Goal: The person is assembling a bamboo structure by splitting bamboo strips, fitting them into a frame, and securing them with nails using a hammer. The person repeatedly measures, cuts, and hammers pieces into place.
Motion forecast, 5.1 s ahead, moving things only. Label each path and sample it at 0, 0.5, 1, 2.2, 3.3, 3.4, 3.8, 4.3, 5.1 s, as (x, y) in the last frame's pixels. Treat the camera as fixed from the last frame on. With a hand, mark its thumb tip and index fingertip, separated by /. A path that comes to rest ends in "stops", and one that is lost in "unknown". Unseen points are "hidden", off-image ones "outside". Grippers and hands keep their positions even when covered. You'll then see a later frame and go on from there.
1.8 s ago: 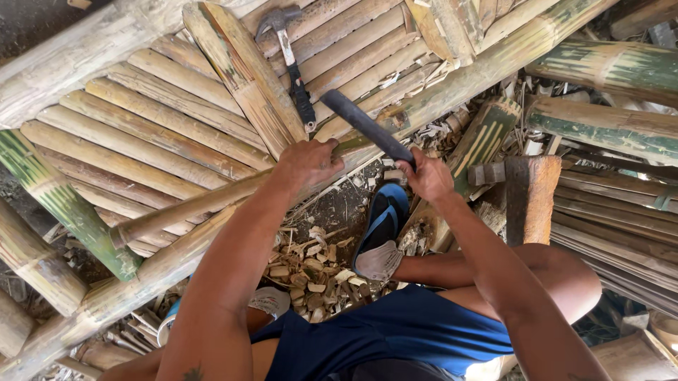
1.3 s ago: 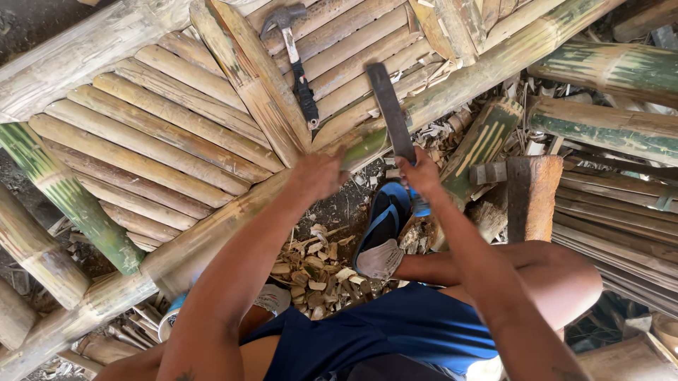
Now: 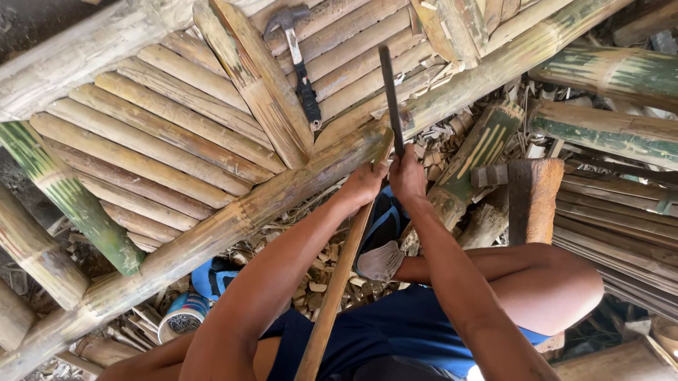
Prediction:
machete with blue handle: (395, 122) (402, 109) (409, 98) (315, 136) (286, 129) (285, 128) (276, 121) (282, 111) (360, 125)
green split bamboo strip: (347, 254) (327, 251) (324, 246) (222, 180) (227, 210) (227, 206) (219, 203) (221, 201) (261, 195)
left hand: (385, 161)/(377, 174) (376, 161)/(371, 171) (374, 160)/(369, 170) (194, 179)/(188, 176) (196, 233)/(179, 220) (196, 230)/(182, 220) (214, 220)/(205, 198) (278, 182)/(261, 163) (320, 165)/(307, 155)
right hand: (396, 156)/(404, 153) (400, 147)/(408, 142) (403, 149)/(411, 147) (324, 173)/(334, 161) (300, 163)/(309, 135) (301, 164)/(313, 137) (293, 158)/(304, 129) (290, 152)/(303, 120) (372, 177)/(381, 161)

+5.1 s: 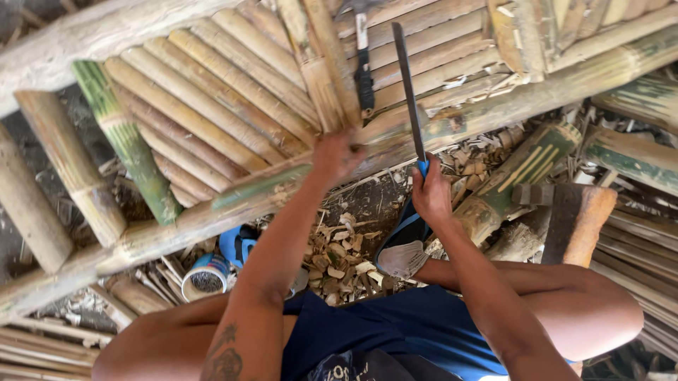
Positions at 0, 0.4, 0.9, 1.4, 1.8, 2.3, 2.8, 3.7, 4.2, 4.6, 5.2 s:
machete with blue handle: (413, 114) (417, 117) (412, 119) (412, 120) (443, 116) (443, 91) (459, 117) (446, 96) (442, 106) (429, 103) (439, 104)
green split bamboo strip: (302, 169) (359, 171) (367, 173) (377, 168) (412, 192) (417, 168) (360, 146) (365, 111) (368, 115) (364, 119) (360, 126)
left hand: (365, 149)/(353, 138) (420, 146)/(400, 132) (423, 147)/(403, 141) (376, 186)/(371, 161) (417, 188)/(420, 161) (419, 184)/(413, 169) (390, 142)/(388, 127) (402, 123)/(416, 109) (403, 128)/(415, 114) (400, 130)/(421, 109) (396, 135)/(413, 111)
right hand: (416, 169)/(428, 154) (428, 161)/(436, 146) (429, 161)/(437, 153) (428, 161)/(439, 161) (449, 153)/(464, 149) (452, 153)/(464, 148) (452, 159)/(457, 160) (452, 146)/(461, 142) (444, 146)/(450, 145) (447, 153)/(458, 152) (447, 150)/(454, 151)

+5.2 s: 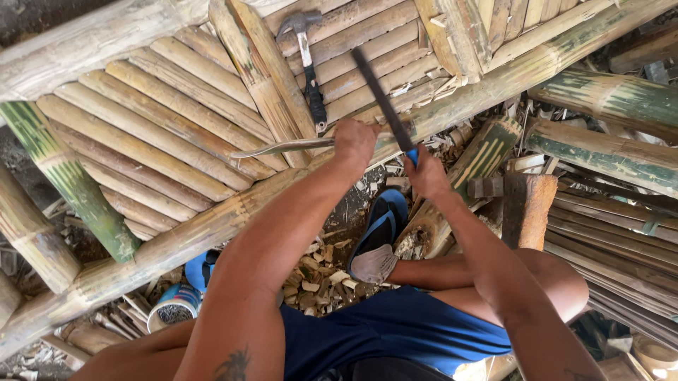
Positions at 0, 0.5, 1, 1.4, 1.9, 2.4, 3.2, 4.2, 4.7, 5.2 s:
machete with blue handle: (390, 114) (381, 116) (398, 92) (405, 87) (390, 96) (385, 93) (384, 97) (392, 87) (387, 124) (400, 121)
green split bamboo strip: (316, 143) (310, 138) (303, 131) (303, 135) (313, 132) (318, 135) (306, 129) (300, 129) (302, 133) (311, 167)
left hand: (352, 149)/(366, 123) (352, 141)/(362, 125) (350, 140)/(359, 126) (343, 140)/(353, 126) (356, 142)/(361, 128) (360, 140)/(361, 133) (356, 141)/(363, 127) (348, 137)/(358, 125) (347, 133)/(352, 129) (346, 159)/(346, 141)
right hand: (403, 158)/(410, 158) (402, 156)/(412, 156) (409, 152)/(420, 143) (410, 148)/(421, 139) (408, 158)/(417, 148) (405, 152)/(417, 141) (405, 150)/(410, 147) (407, 146)/(416, 140) (405, 160)/(414, 156) (400, 155)/(405, 160)

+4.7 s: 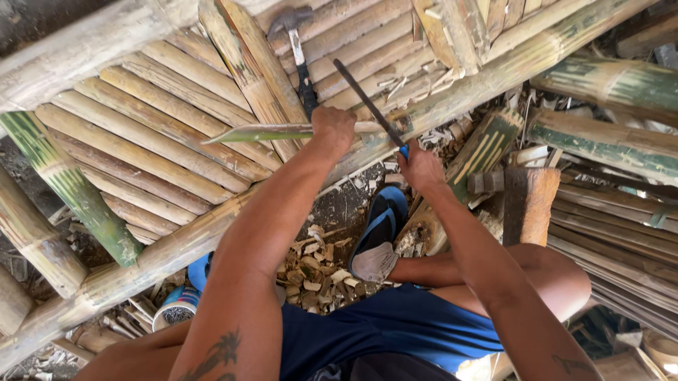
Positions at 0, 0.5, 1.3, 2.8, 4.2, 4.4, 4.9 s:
machete with blue handle: (381, 120) (394, 116) (399, 123) (365, 104) (223, 183) (216, 200) (197, 222)
green split bamboo strip: (297, 131) (306, 164) (344, 170) (200, 214) (194, 215) (201, 216) (232, 235)
left hand: (342, 130)/(347, 126) (341, 156)/(340, 138) (356, 174)/(346, 157) (200, 224)/(188, 204) (218, 210)/(201, 195) (221, 212)/(207, 196) (242, 222)/(218, 219)
right hand: (402, 156)/(410, 152) (395, 151)/(401, 155) (393, 160)/(398, 167) (272, 164)/(269, 149) (276, 206)/(280, 197) (276, 226)/(276, 217) (261, 231)/(258, 219)

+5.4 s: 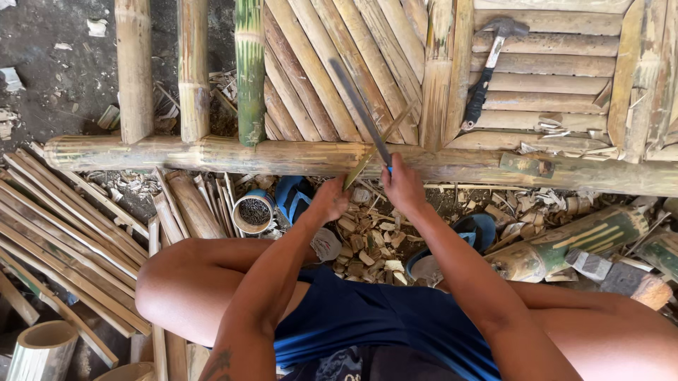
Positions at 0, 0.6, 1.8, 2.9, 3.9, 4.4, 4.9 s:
machete with blue handle: (370, 125) (401, 130) (405, 121) (431, 128) (493, 100) (460, 102) (452, 100)
green split bamboo strip: (362, 165) (386, 164) (401, 170) (400, 163) (438, 138) stops
left hand: (349, 192)/(348, 183) (377, 180)/(366, 173) (399, 163)/(411, 170) (395, 149)/(401, 161) (427, 142)/(424, 134) (425, 147)/(424, 137) (426, 146)/(424, 140)
right hand: (383, 171)/(389, 169) (411, 171)/(418, 160) (419, 173)/(424, 163) (425, 177)/(430, 171) (481, 167)/(486, 157) (470, 170)/(470, 166) (468, 172)/(469, 162)

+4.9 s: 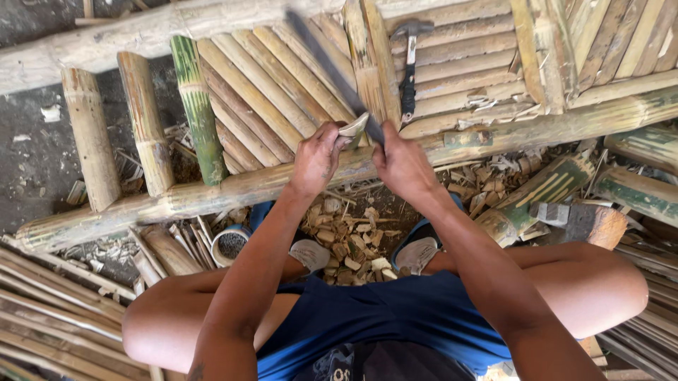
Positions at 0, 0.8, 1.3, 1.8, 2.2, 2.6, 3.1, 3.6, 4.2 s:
machete with blue handle: (346, 93) (343, 95) (462, 106) (451, 111) stops
green split bamboo strip: (354, 130) (354, 129) (331, 73) (290, 142) (288, 150) (291, 149) (285, 149) (310, 138) hidden
left hand: (343, 138)/(339, 132) (343, 139)/(337, 133) (303, 110)/(310, 84) (302, 139)/(310, 127) (289, 156)/(289, 139) (286, 157)/(285, 137) (313, 150)/(316, 135) (386, 129)/(393, 118) (584, 274)/(594, 266)
right hand: (385, 150)/(384, 142) (377, 148)/(379, 140) (440, 140)/(457, 120) (366, 165)/(361, 154) (351, 145)/(349, 132) (353, 145)/(350, 134) (395, 98)/(410, 79) (436, 84)/(439, 73) (572, 302)/(557, 295)

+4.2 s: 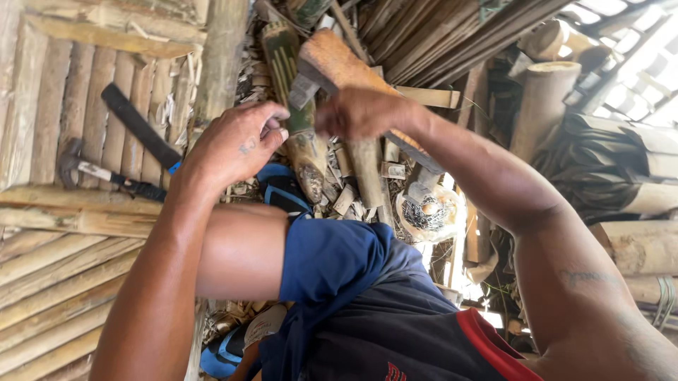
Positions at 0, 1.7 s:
clear plastic tub of nails: (428, 212) (20, 262)
left hand: (286, 135)/(286, 115) (104, 253)/(98, 257)

